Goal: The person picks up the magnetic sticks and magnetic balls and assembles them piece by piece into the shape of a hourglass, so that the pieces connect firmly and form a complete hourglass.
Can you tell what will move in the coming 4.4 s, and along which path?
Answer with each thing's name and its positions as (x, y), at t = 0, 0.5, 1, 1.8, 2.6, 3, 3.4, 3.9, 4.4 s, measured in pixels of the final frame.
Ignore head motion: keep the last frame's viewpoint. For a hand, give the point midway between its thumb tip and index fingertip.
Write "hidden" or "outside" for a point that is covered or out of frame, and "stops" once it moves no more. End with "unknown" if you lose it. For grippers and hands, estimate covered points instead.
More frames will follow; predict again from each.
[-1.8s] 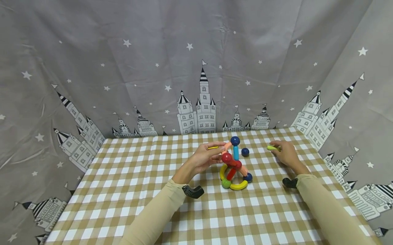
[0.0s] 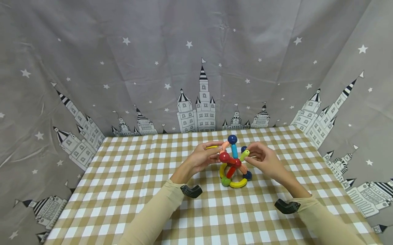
dark blue magnetic ball: (244, 149) (244, 149) (244, 149) (245, 150) (246, 150) (252, 148) (254, 146) (251, 150) (247, 150)
right hand: (238, 154) (237, 155) (238, 153) (238, 147) (237, 150) (242, 148) (245, 147) (242, 151) (237, 151)

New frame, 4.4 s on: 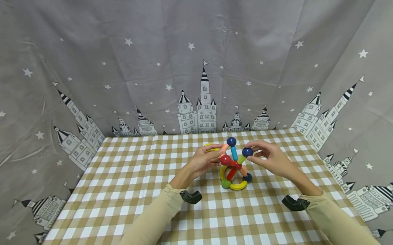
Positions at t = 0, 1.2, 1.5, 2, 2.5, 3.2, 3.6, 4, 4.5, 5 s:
multicolored magnetic stick-and-ball structure: (235, 167) (234, 167) (234, 167) (234, 166) (225, 166) (201, 166) stops
short lime green magnetic stick: (241, 159) (239, 159) (239, 159) (239, 159) (229, 158) (204, 157) stops
dark blue magnetic ball: (247, 152) (242, 150) (242, 150) (242, 150) (231, 149) (205, 148) (201, 148) stops
left hand: (216, 148) (215, 148) (215, 149) (214, 149) (205, 149) (180, 150) (176, 150) stops
right hand: (238, 153) (237, 149) (235, 161) (231, 166) (222, 164) (198, 163) (194, 163) (192, 165) (195, 165) (196, 164)

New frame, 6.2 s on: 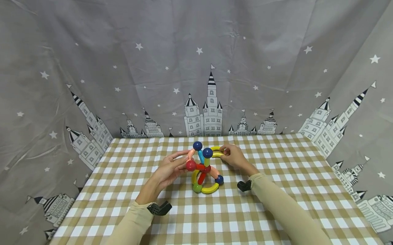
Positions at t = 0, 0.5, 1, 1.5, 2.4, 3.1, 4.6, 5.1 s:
curved yellow magnetic stick: (219, 154) (222, 156) (221, 149) (217, 141) (210, 138) (210, 145) stops
right hand: (213, 154) (214, 157) (215, 151) (209, 142) (202, 138) (203, 143) (201, 141) (209, 139)

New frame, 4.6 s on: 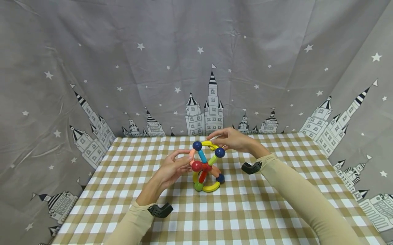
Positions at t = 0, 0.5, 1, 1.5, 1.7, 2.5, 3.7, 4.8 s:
curved yellow magnetic stick: (214, 148) (214, 148) (218, 147) (221, 146) (222, 146) (226, 142) (231, 164) (218, 165)
right hand: (202, 140) (210, 138) (208, 144) (208, 147) (209, 147) (218, 143) (222, 160) (213, 160)

